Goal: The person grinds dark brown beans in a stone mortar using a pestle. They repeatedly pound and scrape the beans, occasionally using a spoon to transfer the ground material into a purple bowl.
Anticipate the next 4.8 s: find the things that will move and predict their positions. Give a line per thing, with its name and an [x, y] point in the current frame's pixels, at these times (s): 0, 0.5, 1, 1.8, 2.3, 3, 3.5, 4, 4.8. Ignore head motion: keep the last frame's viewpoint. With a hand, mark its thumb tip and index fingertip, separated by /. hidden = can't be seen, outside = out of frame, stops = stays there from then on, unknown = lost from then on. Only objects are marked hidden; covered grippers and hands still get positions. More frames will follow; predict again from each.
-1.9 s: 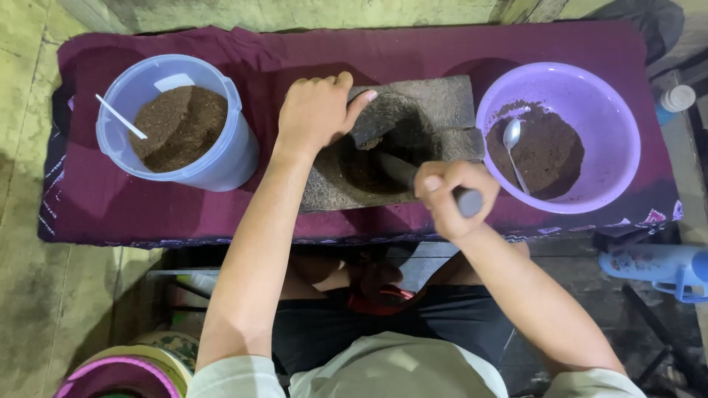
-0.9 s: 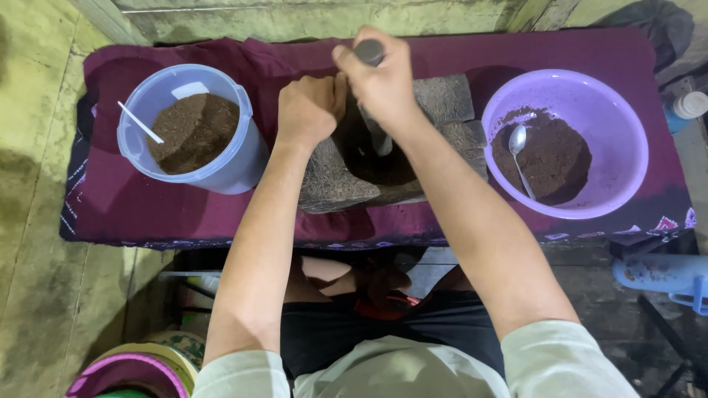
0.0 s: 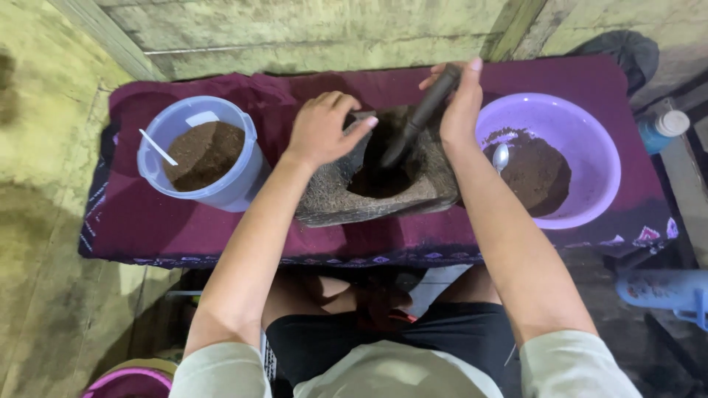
dark grey pestle: [421, 115] [426, 110] [372, 163] [368, 160] [387, 163] [339, 151] [357, 177] [383, 150] [364, 117]
rectangular stone mortar: [378, 161] [373, 164] [374, 172] [377, 177] [376, 175] [381, 169] [371, 167] [375, 159] [375, 158]
left hand: [377, 119]/[361, 109] [461, 81]/[441, 85] [410, 146]/[389, 176] [384, 137]/[364, 188] [411, 142]/[395, 176] [333, 117]/[327, 141] [371, 164]/[357, 190] [411, 137]/[392, 159] [381, 81]/[369, 97]
right hand: [481, 61]/[432, 72] [437, 83]/[431, 91] [397, 140]/[409, 117] [393, 141]/[412, 126] [389, 143]/[412, 121] [391, 136]/[413, 114] [386, 136]/[411, 113] [412, 92]/[434, 113] [413, 94]/[426, 114]

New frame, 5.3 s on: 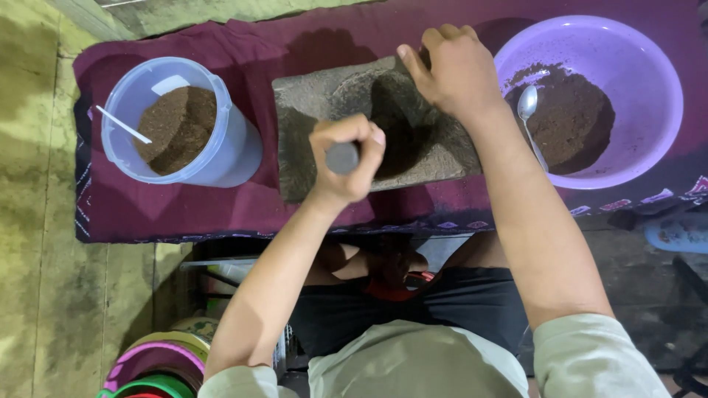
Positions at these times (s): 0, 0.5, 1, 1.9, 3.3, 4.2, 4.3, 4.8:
dark grey pestle: [352, 155] [402, 101] [347, 80] [343, 129] [332, 129] [349, 113] [350, 110] [367, 128]
rectangular stone mortar: [374, 128] [374, 136] [377, 130] [374, 132] [377, 135] [382, 141] stops
left hand: [380, 130]/[357, 162] [443, 75]/[427, 106] [356, 21]/[347, 52] [366, 99]/[359, 137] [336, 100]/[331, 136] [395, 64]/[365, 124] [395, 60]/[360, 117] [405, 82]/[371, 142]
right hand: [401, 49]/[428, 56] [421, 76]/[430, 71] [394, 71]/[430, 63] [465, 42]/[442, 56] [457, 51]/[444, 58] [400, 72]/[423, 63] [396, 81]/[428, 68] [392, 92]/[429, 71]

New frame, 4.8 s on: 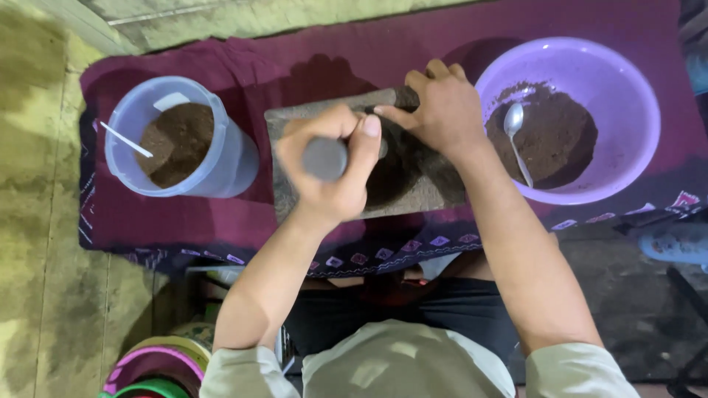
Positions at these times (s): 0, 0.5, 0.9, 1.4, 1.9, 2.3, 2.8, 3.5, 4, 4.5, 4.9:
dark grey pestle: [338, 155] [347, 168] [333, 211] [350, 189] [332, 164] [320, 184] [348, 159] [337, 120] [336, 111] stops
left hand: [371, 115]/[344, 166] [362, 142]/[341, 176] [343, 202]/[308, 237] [369, 169]/[344, 201] [345, 140]/[328, 174] [337, 161]/[312, 204] [365, 132]/[348, 172] [352, 83]/[349, 103] [351, 97]/[345, 99] [354, 100]/[348, 107] [352, 99]/[350, 104]
right hand: [378, 109]/[414, 90] [379, 110]/[417, 93] [378, 112]/[411, 86] [379, 115]/[413, 90] [381, 116]/[414, 95] [381, 116]/[417, 96] [380, 119]/[417, 97] [376, 113]/[415, 89] [508, 86]/[508, 84] [516, 122]/[527, 110] [508, 120]/[513, 108]

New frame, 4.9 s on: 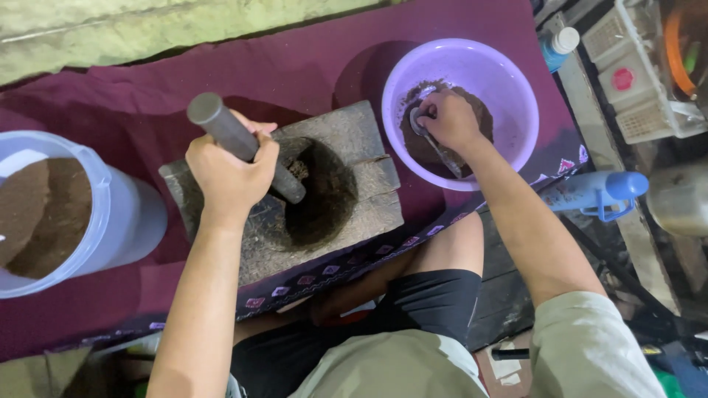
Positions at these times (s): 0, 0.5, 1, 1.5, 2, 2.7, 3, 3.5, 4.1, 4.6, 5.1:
metal spoon: [430, 137] [461, 110] [357, 158] [319, 221] [312, 204] [304, 215] [292, 223] [299, 212] [306, 232] [312, 214] [295, 145]
left hand: [265, 132]/[263, 139] [267, 132]/[270, 135] [267, 129]/[250, 147] [264, 130]/[247, 143] [266, 130]/[248, 149] [268, 131]/[251, 150] [270, 129]/[256, 148] [273, 131]/[264, 140] [264, 127]/[256, 146] [267, 131]/[264, 141] [266, 128]/[253, 147]
right hand: [419, 122]/[421, 110] [464, 79]/[460, 79] [406, 161]/[359, 146] [356, 214]/[349, 218] [347, 198]/[343, 208] [309, 215]/[333, 219] [324, 211]/[317, 232] [296, 215]/[317, 221] [330, 225]/[331, 235] [321, 202]/[334, 207] [352, 157]/[327, 147]

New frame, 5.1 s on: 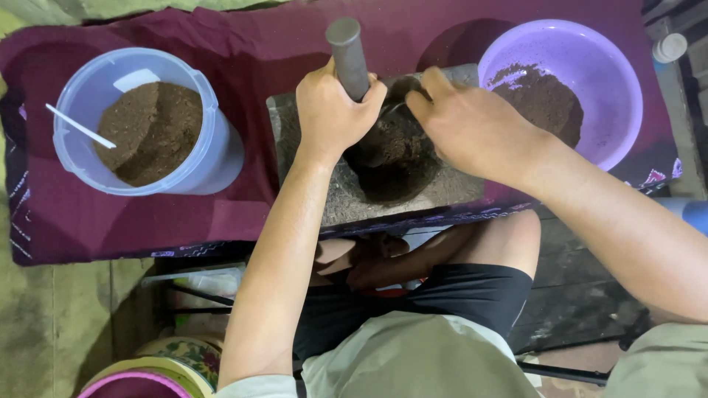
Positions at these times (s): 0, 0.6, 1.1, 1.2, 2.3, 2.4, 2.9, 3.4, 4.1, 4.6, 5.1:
metal spoon: [407, 94] [411, 121] [417, 144] [418, 144] [414, 142] [420, 142] [421, 144] [409, 124] [416, 116] [402, 137] [405, 132]
right hand: [450, 120]/[427, 106] [400, 120]/[403, 110] [411, 146]/[420, 148] [410, 143]/[420, 146] [416, 129]/[420, 132] [422, 133]/[423, 147] [422, 155]/[428, 163] [388, 133]/[420, 129] [412, 126]/[425, 128] [405, 141]/[409, 137] [410, 139]/[411, 139]

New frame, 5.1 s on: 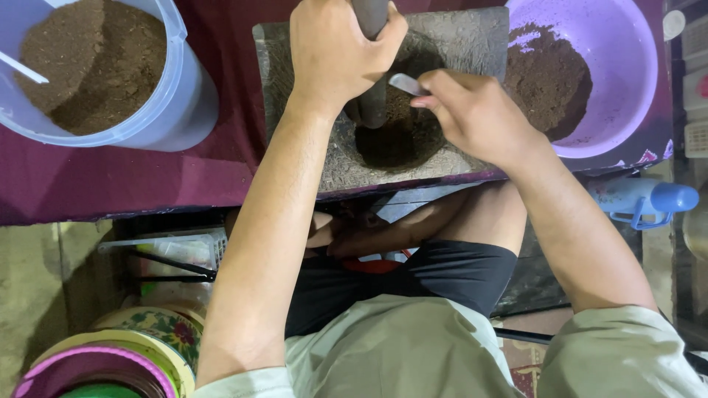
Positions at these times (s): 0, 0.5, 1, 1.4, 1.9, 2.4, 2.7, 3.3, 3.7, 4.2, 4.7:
dark grey pestle: [372, 40] [373, 40] [372, 40] [370, 37] [370, 34] [371, 35] [370, 35] [369, 33] [370, 34] [369, 32] [363, 26]
metal spoon: [419, 90] [418, 89] [419, 95] [422, 85] [429, 94] [421, 96] [421, 94] [437, 84] [424, 104] [437, 85] [426, 93]
left hand: [393, 7]/[369, 15] [394, 7]/[365, 23] [394, 4]/[362, 30] [391, 9]/[369, 17] [390, 7]/[370, 15] [394, 7]/[372, 13] [391, 7]/[371, 12] [391, 7]/[369, 14] [392, 6]/[370, 13] [391, 7]/[369, 17] [400, 16]/[389, 21]
right hand: [424, 99]/[427, 99] [426, 100]/[427, 98] [434, 96]/[427, 90] [425, 94]/[430, 88] [449, 91]/[436, 88] [416, 98]/[413, 90] [419, 89]/[420, 93] [439, 78]/[440, 81] [421, 95]/[428, 104] [430, 71]/[420, 62] [419, 97]/[421, 100]

